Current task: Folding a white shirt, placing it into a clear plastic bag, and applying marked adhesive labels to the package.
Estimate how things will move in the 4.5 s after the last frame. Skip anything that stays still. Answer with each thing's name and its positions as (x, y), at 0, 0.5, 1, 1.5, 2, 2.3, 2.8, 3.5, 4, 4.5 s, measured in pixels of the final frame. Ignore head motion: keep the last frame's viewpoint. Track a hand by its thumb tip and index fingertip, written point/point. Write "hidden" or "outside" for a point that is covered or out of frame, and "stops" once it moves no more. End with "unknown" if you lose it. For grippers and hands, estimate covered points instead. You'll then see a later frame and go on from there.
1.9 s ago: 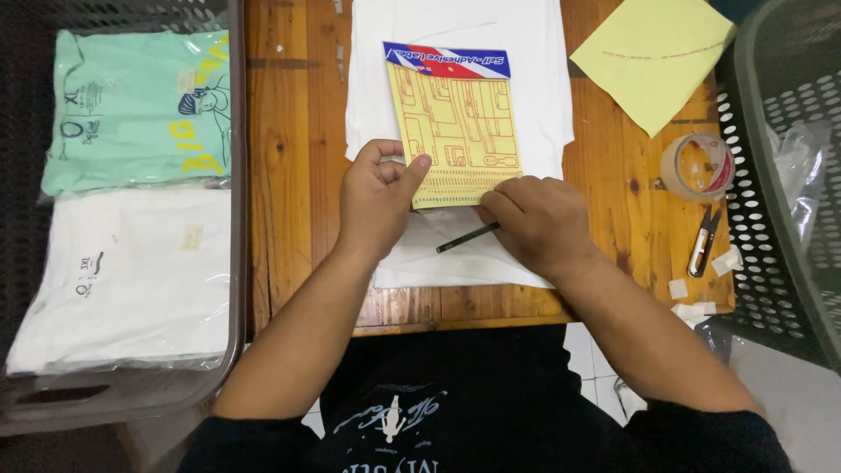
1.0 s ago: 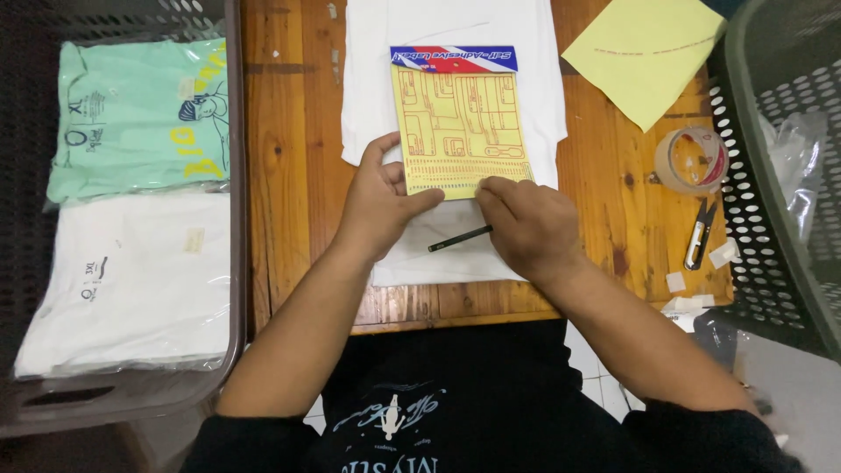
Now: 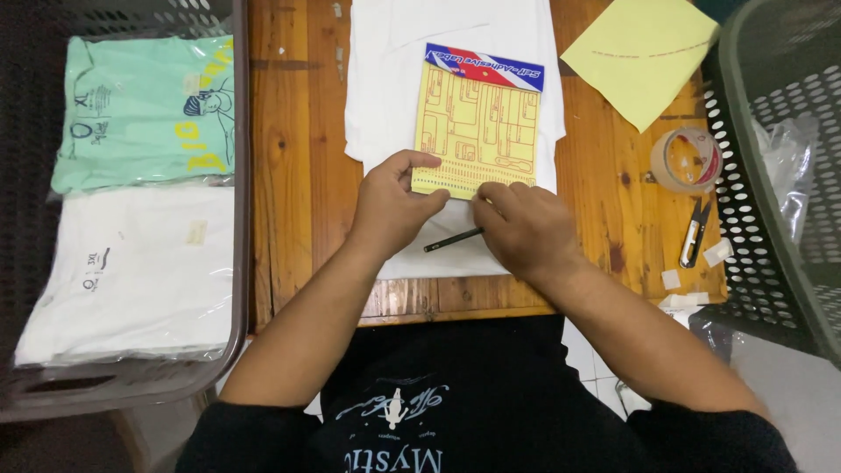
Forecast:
self-adhesive label packet: (478, 125) (495, 140) (511, 126) (514, 132) (515, 139) (502, 191) (465, 130) (446, 118) (466, 131) (458, 168)
dark green pencil: (477, 233) (478, 263) (483, 232) (471, 234) (466, 236) (616, 279) (716, 153) (663, 190) (658, 150) (648, 226)
left hand: (446, 193)/(435, 163) (453, 205)/(440, 173) (465, 203)/(453, 143) (459, 188)/(422, 114) (432, 172)/(438, 117) (430, 161)/(405, 98) (403, 148)/(406, 129) (370, 150)/(373, 101) (393, 170)/(395, 132) (369, 92)/(281, 44)
right hand: (486, 200)/(485, 209) (485, 234)/(480, 232) (493, 208)/(494, 205) (492, 218)/(488, 205) (481, 225)/(486, 215) (560, 220)/(569, 213) (651, 134)/(660, 138) (627, 155)/(619, 136) (613, 154)/(601, 167) (617, 151)/(617, 163)

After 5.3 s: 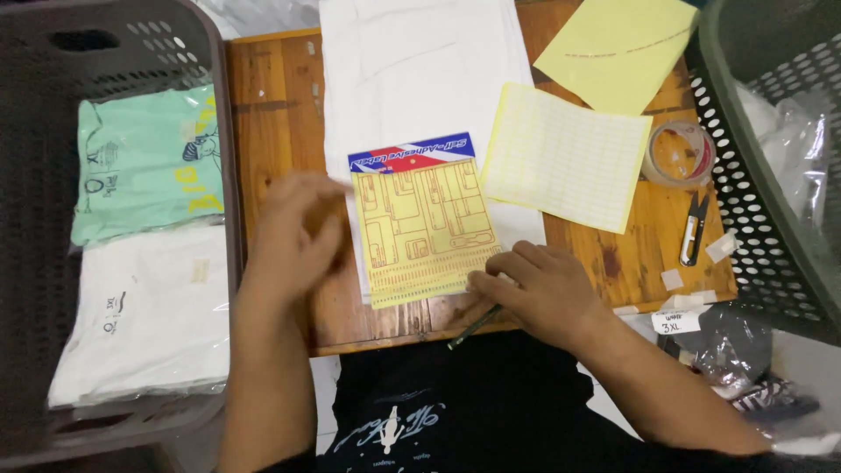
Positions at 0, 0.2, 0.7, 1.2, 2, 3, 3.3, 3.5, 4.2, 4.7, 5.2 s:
self-adhesive label packet: (424, 219) (422, 219) (413, 216) (405, 214) outside outside outside outside hidden hidden hidden
dark green pencil: (489, 317) (495, 314) (494, 320) (478, 314) (732, 74) outside outside (606, 12) (478, 196) (479, 193) (477, 201)
left hand: (335, 217)/(354, 189) (405, 330)/(403, 293) (393, 289)/(388, 293) (404, 295)/(412, 285) (401, 209)/(378, 169) (409, 210)/(406, 170) (414, 212)/(420, 190) (419, 221)/(428, 208) (419, 220)/(423, 212) stops
right hand: (486, 299)/(475, 277) (486, 292)/(479, 278) (485, 285)/(474, 282) (472, 277)/(462, 270) (692, 43)/(701, 42) outside outside outside (489, 197)/(476, 194) (484, 196)/(470, 188) (491, 199)/(470, 199)

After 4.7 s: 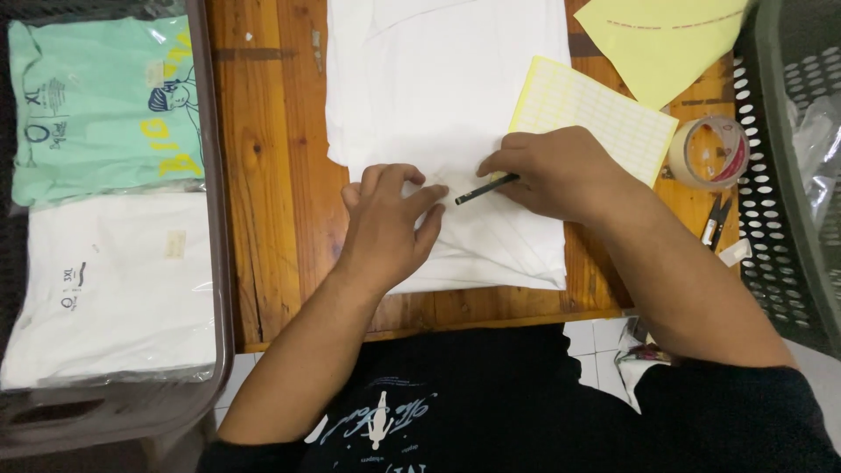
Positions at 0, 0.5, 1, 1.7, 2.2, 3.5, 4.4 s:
dark green pencil: (502, 181) (497, 189) (645, 194) (684, 230) (711, 250) (726, 242) (715, 243)
yellow-edged sheet of white labels: (591, 125) (591, 125) (590, 138) (611, 143) stops
left hand: (435, 212)/(442, 201) (434, 213)/(441, 203) (439, 210)/(448, 193) (559, 292)/(573, 241) (632, 304)/(620, 228) (609, 270)/(626, 213) (610, 267)/(624, 212)
right hand: (508, 186)/(492, 174) (513, 188)/(489, 185) (597, 208)/(596, 205) (668, 212)/(675, 191) (783, 246)/(683, 236) (646, 222)/(646, 214) (641, 215)/(643, 216)

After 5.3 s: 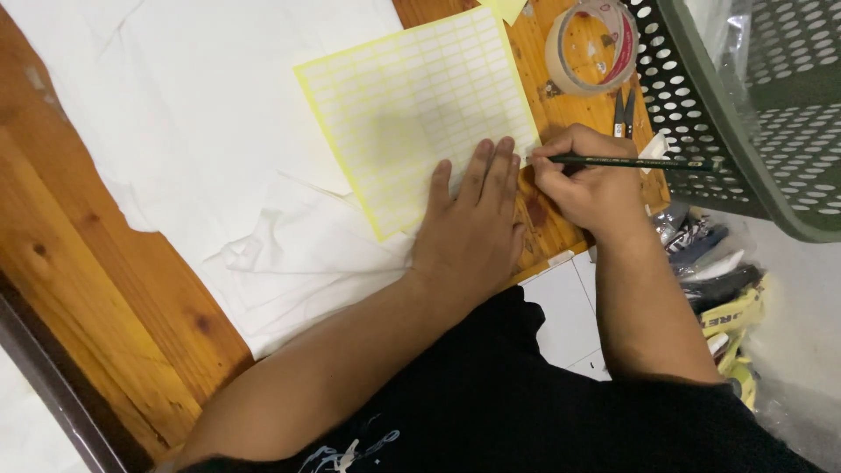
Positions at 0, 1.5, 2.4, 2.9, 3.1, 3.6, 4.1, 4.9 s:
dark green pencil: (620, 163) (627, 170) (632, 174) (632, 165) (630, 166) (692, 154) (563, 94) (544, 104)
left hand: (519, 223)/(517, 156) (521, 226)/(516, 157) (521, 226)/(517, 158) (520, 225)/(516, 157) (520, 224)/(515, 156) (522, 225)/(519, 157) (485, 202)/(488, 167) (483, 187)/(475, 187)
right hand: (538, 153)/(541, 155) (542, 153)/(546, 154) (549, 153)/(548, 152) (549, 151)/(550, 150) (548, 151)/(550, 152) (591, 137)/(594, 146) (563, 130)/(587, 115) (521, 188)/(528, 159)

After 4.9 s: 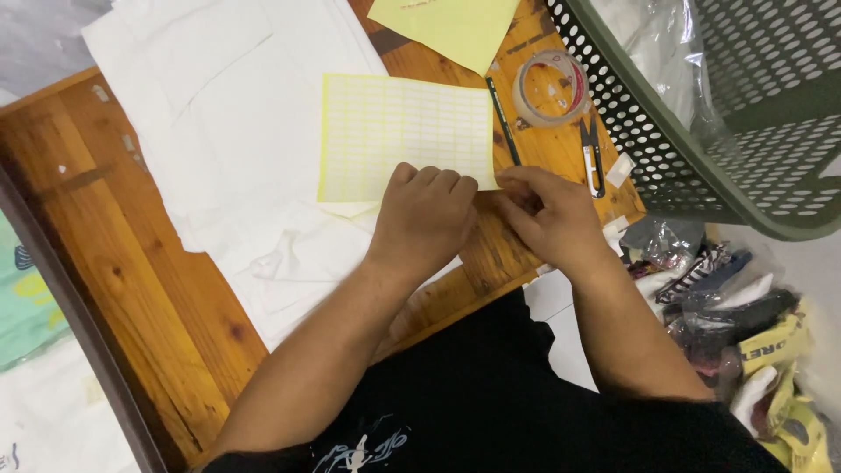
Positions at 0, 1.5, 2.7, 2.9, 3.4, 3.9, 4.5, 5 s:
yellow-edged sheet of white labels: (406, 139) (418, 137) (426, 141) stops
white shirt: (269, 160) (269, 160) (285, 197) (282, 202) (301, 222) (300, 232) (292, 230) (276, 237)
small white adhesive label: hidden (488, 192) (464, 149) hidden hidden hidden hidden (356, 296)
left hand: (464, 201)/(458, 202) (479, 190)/(484, 191) (295, 264)/(273, 224) (281, 272)/(264, 228) (282, 343)/(299, 335) (291, 342)/(296, 332) (310, 304)/(310, 304) (315, 311)/(319, 316)
right hand: (497, 201)/(500, 176) (489, 200)/(492, 191) (453, 239)/(468, 160) (435, 298)/(433, 198) (440, 300)/(427, 243) (421, 315)/(408, 267) (412, 231)/(409, 185) (370, 307)/(360, 297)

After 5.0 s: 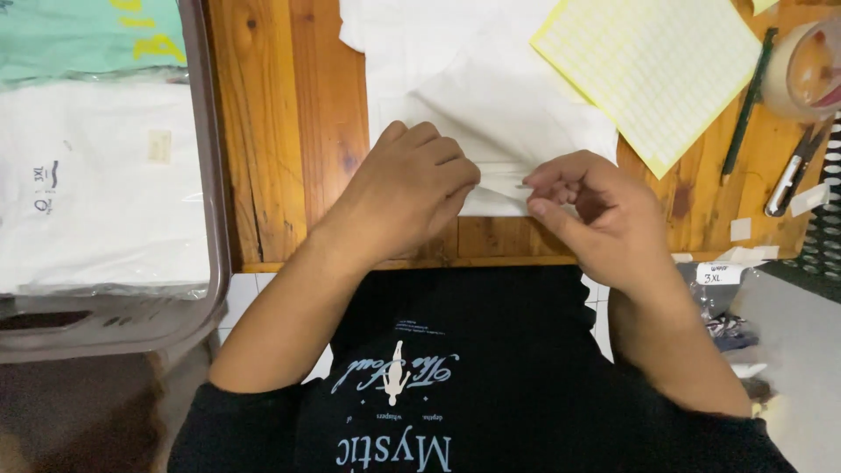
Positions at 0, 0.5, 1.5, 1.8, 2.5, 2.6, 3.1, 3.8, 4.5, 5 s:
small white adhesive label: (524, 184) (489, 184) (504, 192) (488, 197) (481, 183) (477, 183) (478, 186) (482, 188) hidden hidden
left hand: (466, 179)/(465, 187) (472, 177)/(463, 182) (474, 176)/(470, 176) (474, 175)/(471, 177) (469, 179)/(466, 186) (470, 182)/(466, 187) (475, 184)/(454, 192) (472, 186)/(462, 190) (460, 167)/(462, 155) (470, 169)/(467, 153)
right hand: (532, 203)/(531, 188) (496, 185)/(495, 185) (505, 203)/(513, 171) (496, 201)/(493, 198) (485, 188)/(483, 150) (485, 184)/(480, 147) (475, 192)/(480, 155) (492, 191)/(492, 185) (573, 185)/(612, 153) (611, 170)/(615, 163)

